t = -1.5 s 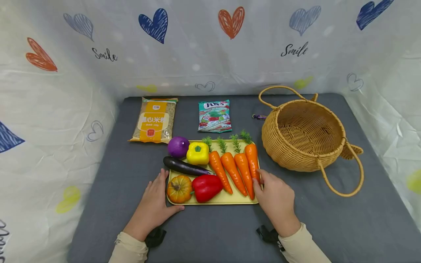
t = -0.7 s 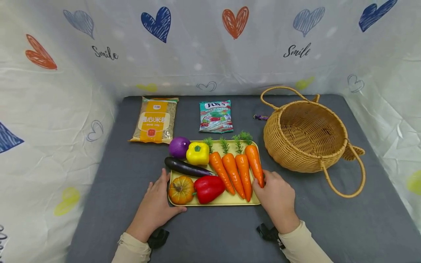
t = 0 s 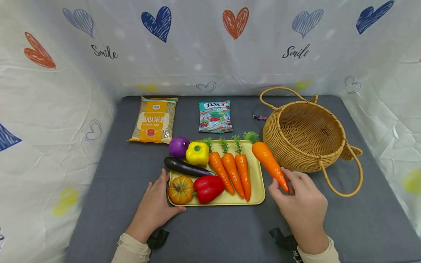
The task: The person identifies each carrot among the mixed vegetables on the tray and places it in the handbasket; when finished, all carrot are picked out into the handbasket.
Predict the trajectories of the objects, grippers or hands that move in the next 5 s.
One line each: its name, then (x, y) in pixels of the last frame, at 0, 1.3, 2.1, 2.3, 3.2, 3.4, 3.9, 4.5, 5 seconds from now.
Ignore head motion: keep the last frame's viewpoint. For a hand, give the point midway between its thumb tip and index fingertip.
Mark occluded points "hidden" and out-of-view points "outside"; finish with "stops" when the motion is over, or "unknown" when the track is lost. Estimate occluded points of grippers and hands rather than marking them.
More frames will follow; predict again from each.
orange carrot with green top: (268, 161) (308, 147) (307, 141) (306, 140) (312, 140) (308, 138) (293, 141) stops
right hand: (279, 176) (318, 162) (316, 159) (314, 158) (318, 156) (318, 156) (318, 153) (278, 168) (253, 177)

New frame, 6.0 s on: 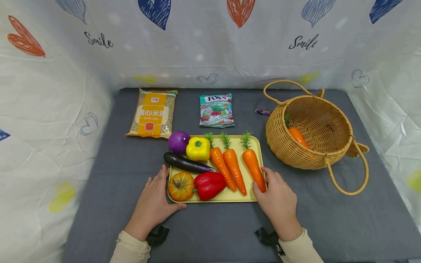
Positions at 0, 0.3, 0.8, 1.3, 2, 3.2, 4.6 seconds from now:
orange carrot with green top: (254, 167) (250, 168) (254, 167) (257, 164) (270, 158) (321, 140) (301, 132)
right hand: (257, 177) (255, 181) (257, 180) (261, 178) (274, 172) (326, 155) (311, 137)

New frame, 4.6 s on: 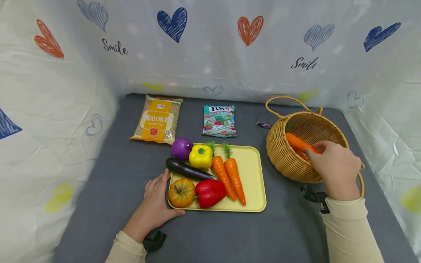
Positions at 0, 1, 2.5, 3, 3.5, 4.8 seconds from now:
orange carrot with green top: (234, 178) (234, 178) (238, 175) (242, 175) (243, 175) (289, 150)
orange carrot with green top: (222, 175) (222, 175) (225, 174) (231, 175) (231, 174) (229, 179)
right hand: (310, 150) (241, 181) (235, 190) (239, 187) (242, 180) (294, 158)

